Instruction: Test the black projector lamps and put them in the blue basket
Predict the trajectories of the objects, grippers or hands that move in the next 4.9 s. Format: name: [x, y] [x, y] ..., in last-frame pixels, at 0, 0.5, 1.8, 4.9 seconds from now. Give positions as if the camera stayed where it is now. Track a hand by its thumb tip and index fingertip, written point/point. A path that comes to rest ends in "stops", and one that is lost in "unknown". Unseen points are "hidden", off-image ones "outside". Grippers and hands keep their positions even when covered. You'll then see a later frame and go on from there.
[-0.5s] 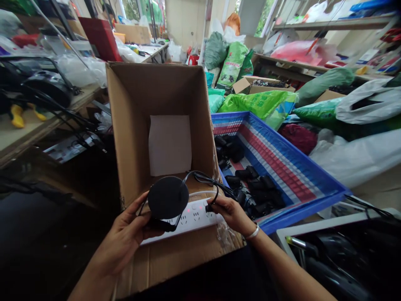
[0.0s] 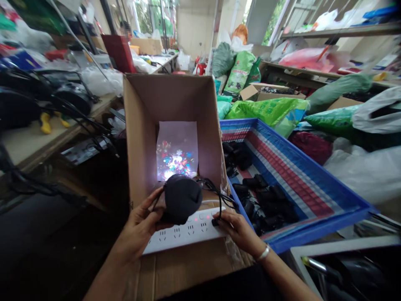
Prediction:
black projector lamp: [182, 198] [192, 199] [206, 208] hidden
left hand: [165, 207]/[162, 189] [169, 205]/[169, 190] [194, 230]/[199, 206] unknown
right hand: [218, 223]/[213, 223] [215, 221]/[214, 224] [222, 229]/[226, 197] [238, 212]/[240, 214]

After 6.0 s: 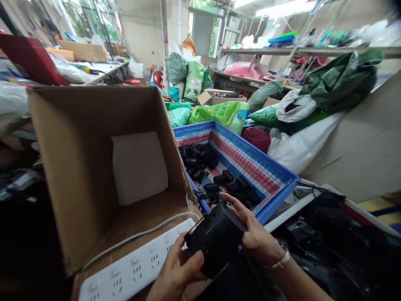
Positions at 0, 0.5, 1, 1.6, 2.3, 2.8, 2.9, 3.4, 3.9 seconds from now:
black projector lamp: [216, 239] [189, 276] [188, 285] [116, 256] [158, 235] [159, 246] [161, 246] [163, 246] [165, 245]
left hand: [202, 249]/[200, 228] [170, 296]/[163, 279] outside/[140, 278] [97, 286]/[93, 267] [118, 251]/[112, 239] [113, 264]/[113, 246] [113, 265]/[113, 247] [114, 266]/[112, 248] [125, 266]/[119, 251]
right hand: [246, 248]/[221, 197] outside/[200, 240] [211, 214]/[207, 213] [179, 237]/[179, 238] [179, 243]/[177, 242] [179, 241]/[175, 237] [179, 241]/[175, 237] [179, 240]/[174, 232] [180, 230]/[178, 226]

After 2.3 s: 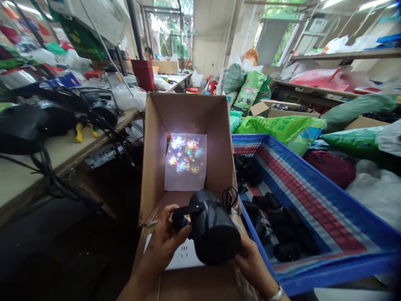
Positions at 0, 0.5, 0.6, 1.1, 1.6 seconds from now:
black projector lamp: [212, 227] [211, 238] [212, 239] [214, 239] [218, 239]
left hand: [189, 223]/[182, 212] [185, 232]/[180, 217] [185, 232]/[180, 218] [185, 234]/[180, 219] [190, 239]/[183, 224]
right hand: [225, 245]/[222, 243] [224, 243]/[220, 238] [224, 243]/[220, 237] [224, 242]/[220, 233] [230, 233]/[226, 228]

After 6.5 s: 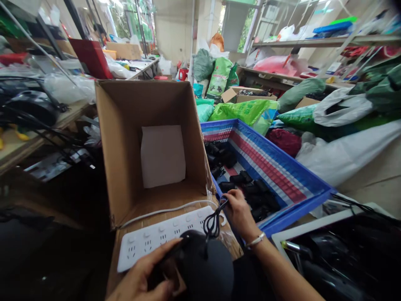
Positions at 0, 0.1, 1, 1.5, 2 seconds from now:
black projector lamp: [204, 268] [189, 251] [171, 210] [169, 215] [169, 214]
left hand: [172, 274]/[176, 237] [162, 260]/[167, 229] [153, 205]/[154, 196] [148, 205]/[152, 199] [149, 206]/[153, 200]
right hand: [223, 204]/[219, 202] [220, 200]/[220, 204] [202, 221]/[202, 223] [202, 220]/[200, 219] [202, 220]/[199, 217]

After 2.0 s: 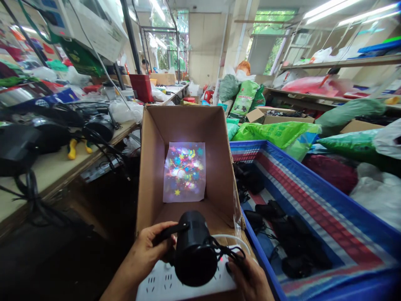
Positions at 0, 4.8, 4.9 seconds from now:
black projector lamp: hidden [279, 241] [291, 240]
right hand: [230, 264]/[226, 259] [277, 225]/[283, 234] [294, 227]/[296, 235]

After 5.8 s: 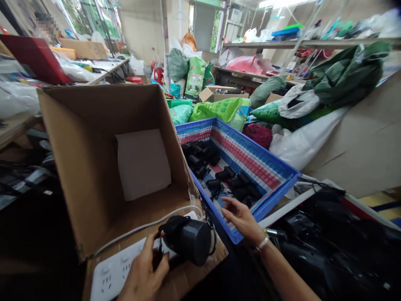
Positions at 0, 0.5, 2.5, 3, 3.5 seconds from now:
black projector lamp: [187, 239] [186, 237] [159, 227] [160, 221] [186, 239]
left hand: [170, 249]/[168, 234] [160, 251]/[153, 239] [126, 237]/[125, 225] [139, 237]/[137, 227] [167, 263]/[159, 235]
right hand: [216, 218]/[212, 207] [207, 204]/[207, 209] [185, 231]/[183, 235] unknown

